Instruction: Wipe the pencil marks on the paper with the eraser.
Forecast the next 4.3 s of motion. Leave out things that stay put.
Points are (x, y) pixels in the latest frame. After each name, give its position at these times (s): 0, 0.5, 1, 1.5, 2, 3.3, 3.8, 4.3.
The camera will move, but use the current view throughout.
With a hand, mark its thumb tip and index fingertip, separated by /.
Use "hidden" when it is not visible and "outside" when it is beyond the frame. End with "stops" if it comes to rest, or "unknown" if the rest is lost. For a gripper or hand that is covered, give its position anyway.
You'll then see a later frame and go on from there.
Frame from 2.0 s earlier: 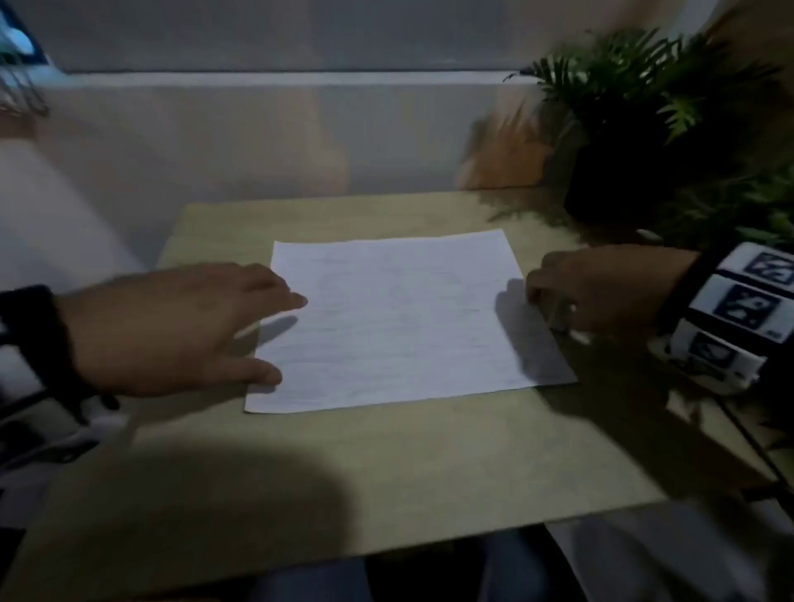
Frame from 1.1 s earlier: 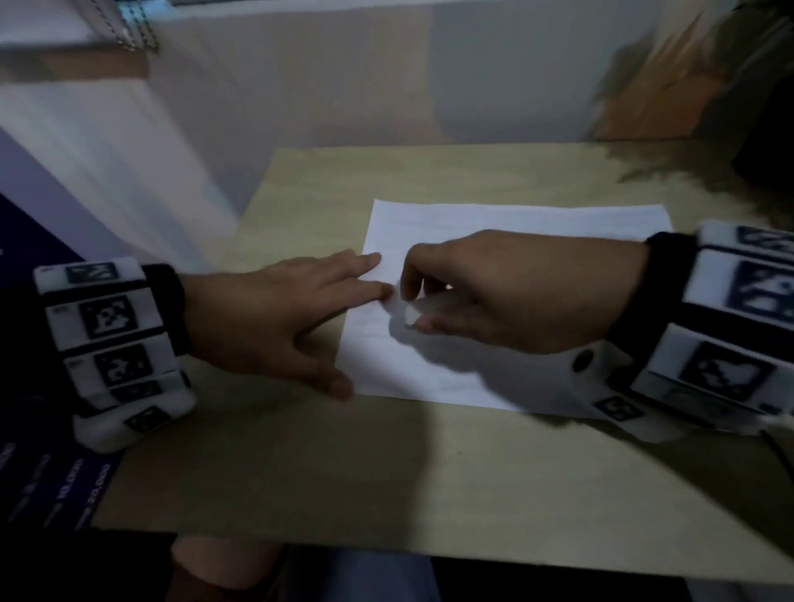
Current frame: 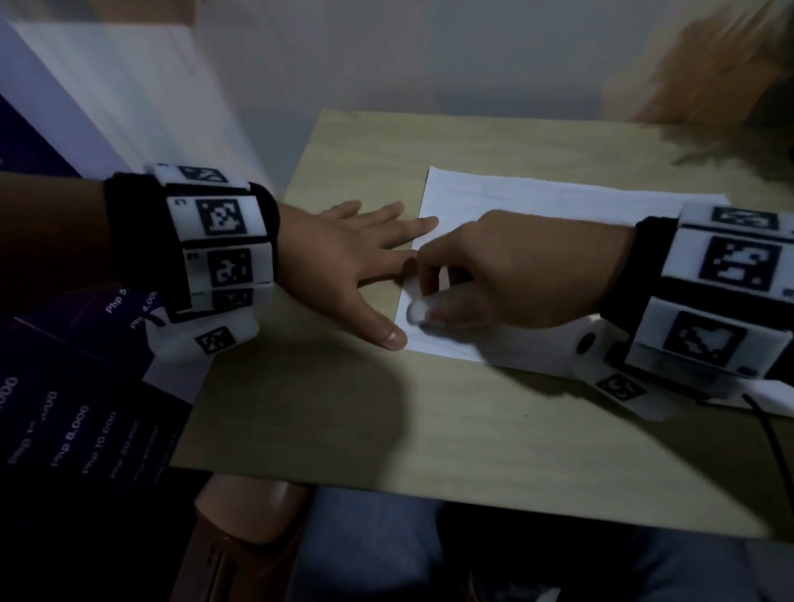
white eraser: (432, 307) (428, 306) (437, 287) (426, 314) (427, 307) (435, 325) (444, 288) (431, 334)
left hand: (403, 341)/(441, 265) (404, 345)/(442, 263) (406, 344)/(446, 256) (396, 337)/(450, 254) (392, 342)/(449, 252) (396, 338)/(466, 259) (395, 339)/(452, 259) (395, 345)/(462, 261)
right hand: (412, 308)/(423, 294) (410, 308)/(418, 303) (420, 293)/(429, 285) (409, 315)/(426, 308) (410, 300)/(427, 296) (418, 331)/(425, 311) (429, 291)/(450, 280) (413, 340)/(438, 323)

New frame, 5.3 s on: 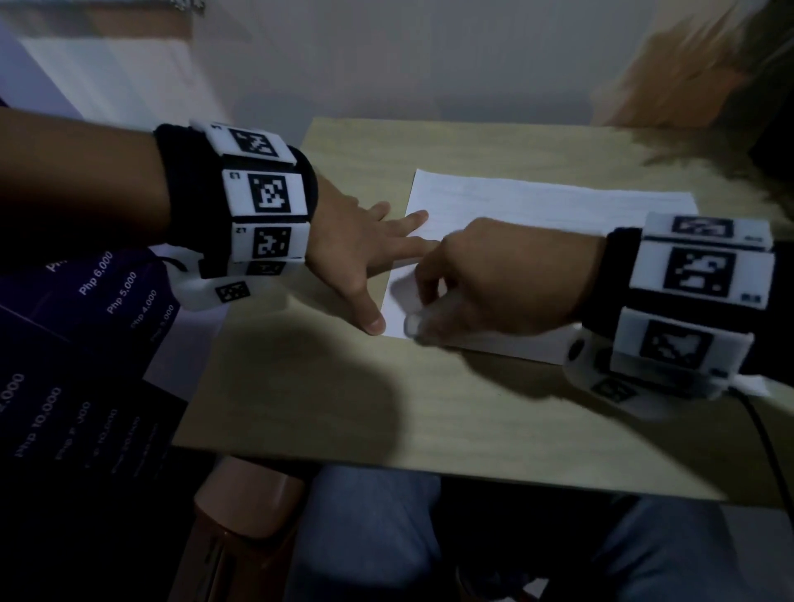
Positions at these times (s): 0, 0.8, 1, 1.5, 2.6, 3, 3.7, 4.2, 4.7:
white eraser: (426, 315) (429, 284) (440, 255) (440, 275) (425, 306) (438, 299) (442, 283) (446, 302) (445, 313)
left hand: (379, 329)/(443, 244) (393, 330)/(434, 248) (396, 332)/(434, 241) (397, 331)/(434, 242) (393, 329)/(443, 239) (393, 329)/(442, 236) (396, 329)/(446, 245) (394, 332)/(463, 252) (389, 327)/(456, 238)
right hand: (410, 325)/(433, 313) (418, 292)/(416, 283) (420, 267)/(436, 260) (424, 286)/(443, 268) (409, 315)/(431, 304) (419, 305)/(440, 297) (431, 284)/(445, 281) (428, 309)/(445, 295) (421, 314)/(443, 307)

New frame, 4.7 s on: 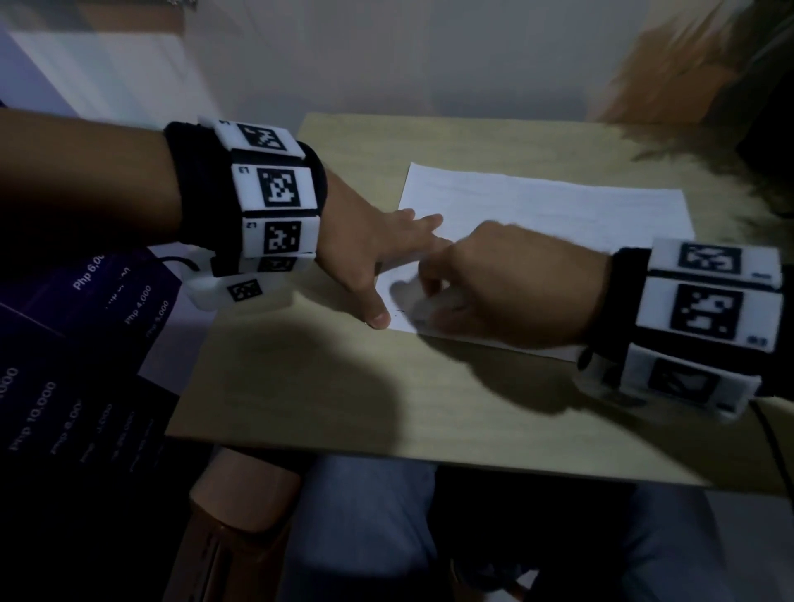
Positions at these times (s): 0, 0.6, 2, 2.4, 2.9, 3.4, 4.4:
white eraser: (435, 305) (442, 287) (446, 308) (442, 313) (410, 282) (440, 263) (463, 290)
right hand: (412, 305)/(434, 300) (426, 286)/(445, 282) (428, 302)/(449, 305) (421, 320)/(446, 310) (391, 286)/(413, 275) (421, 269)/(434, 264) (446, 287)/(476, 276)

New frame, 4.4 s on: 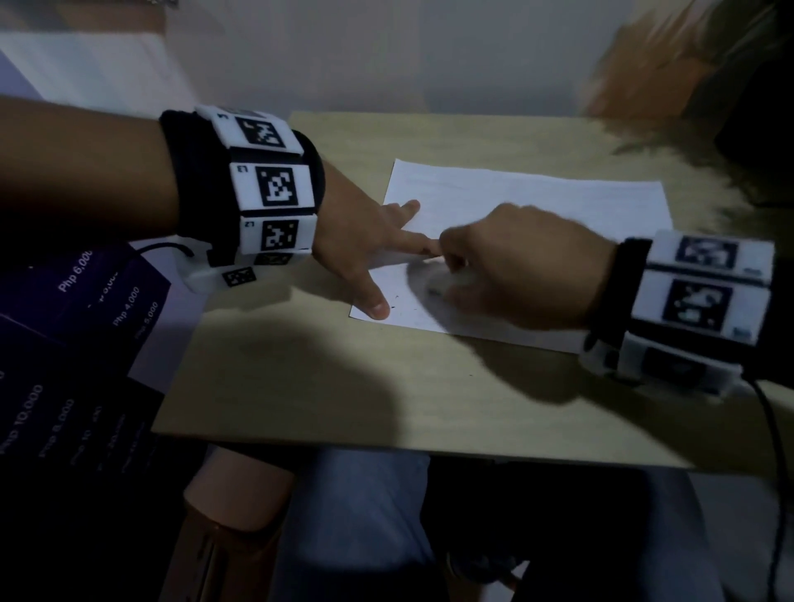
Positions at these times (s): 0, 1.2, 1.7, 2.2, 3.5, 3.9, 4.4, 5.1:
white eraser: (445, 283) (438, 266) (426, 305) (445, 284) (434, 310) (429, 290) (450, 298) (461, 295)
left hand: (387, 310)/(447, 236) (389, 316)/(445, 250) (387, 318)/(452, 252) (385, 318)/(455, 248) (384, 317)/(449, 248) (385, 312)/(440, 249) (397, 321)/(458, 253) (396, 322)/(461, 247)
right hand: (428, 280)/(459, 269) (420, 274)/(428, 256) (408, 317)/(441, 311) (436, 282)/(467, 275) (417, 308)/(451, 301) (411, 294)/(440, 284) (438, 304)/(452, 283) (448, 303)/(460, 288)

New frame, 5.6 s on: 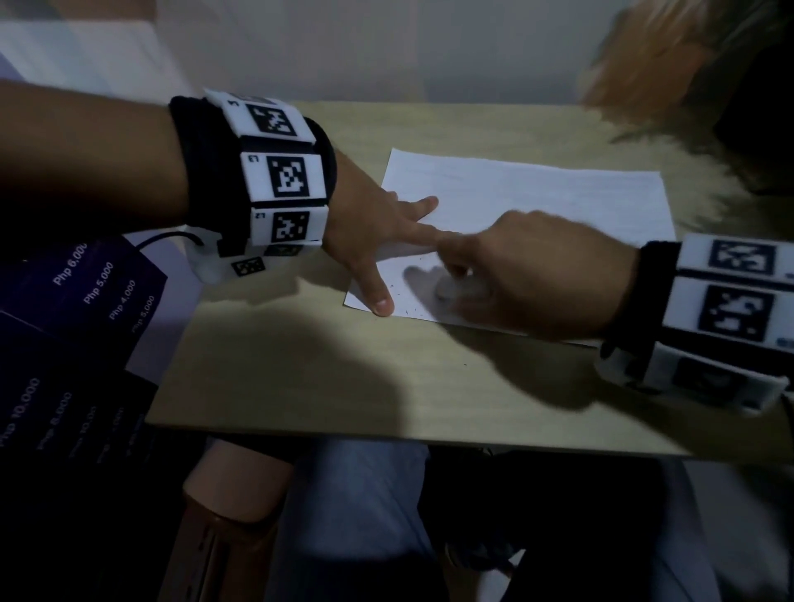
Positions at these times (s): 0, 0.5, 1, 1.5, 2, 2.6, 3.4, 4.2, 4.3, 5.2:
white eraser: (457, 288) (468, 268) (458, 293) (463, 270) (458, 296) (470, 295) (474, 273) (464, 309) (474, 278) (448, 299)
white sheet of paper with pencil marks: (526, 246) (527, 244) (527, 247) (525, 247) (527, 247) (527, 246) (527, 246) (527, 248) (526, 247) (519, 264)
left hand: (388, 310)/(457, 232) (391, 314)/(459, 234) (402, 311)/(459, 235) (401, 308)/(456, 240) (400, 310)/(463, 238) (400, 309)/(463, 234) (402, 311)/(463, 237) (401, 313)/(464, 238) (402, 310)/(462, 236) (379, 319)/(446, 253)
right hand: (432, 291)/(468, 268) (449, 278)/(469, 266) (435, 303)/(455, 289) (441, 280)/(453, 270) (444, 304)/(466, 295) (453, 306)/(472, 293) (445, 286)/(477, 280) (444, 322)/(474, 309) (453, 293)/(479, 284) (433, 315)/(450, 292)

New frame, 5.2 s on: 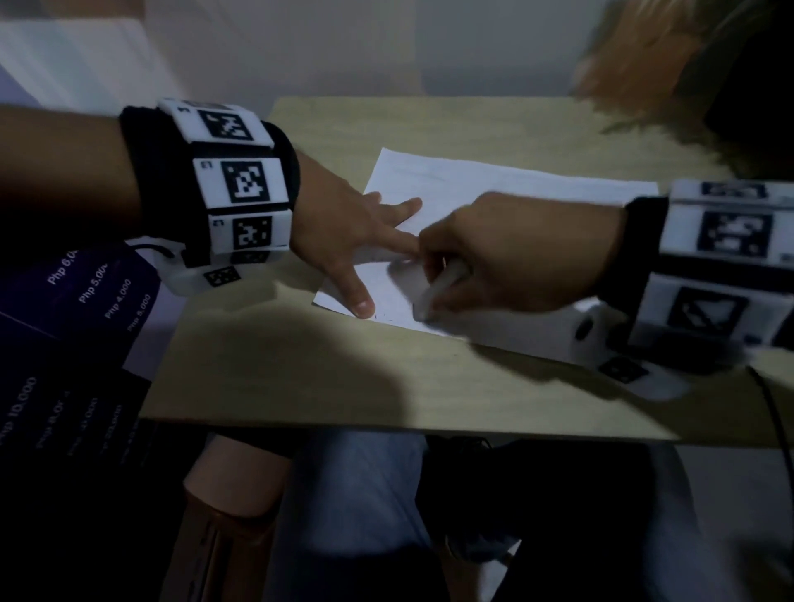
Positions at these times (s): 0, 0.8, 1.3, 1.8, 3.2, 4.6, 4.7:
white eraser: (437, 289) (425, 266) (444, 285) (436, 316) (455, 273) (452, 301) (451, 304)
left hand: (371, 312)/(436, 246) (370, 309)/(431, 246) (370, 313)/(441, 235) (369, 310)/(440, 230) (373, 315)/(450, 244) (391, 304)/(451, 251) (392, 306)/(454, 252)
right hand: (422, 305)/(439, 283) (408, 272)/(435, 260) (419, 299)/(448, 283) (424, 326)/(448, 309) (429, 285)/(460, 273) (433, 307)/(459, 297) (426, 314)/(457, 302)

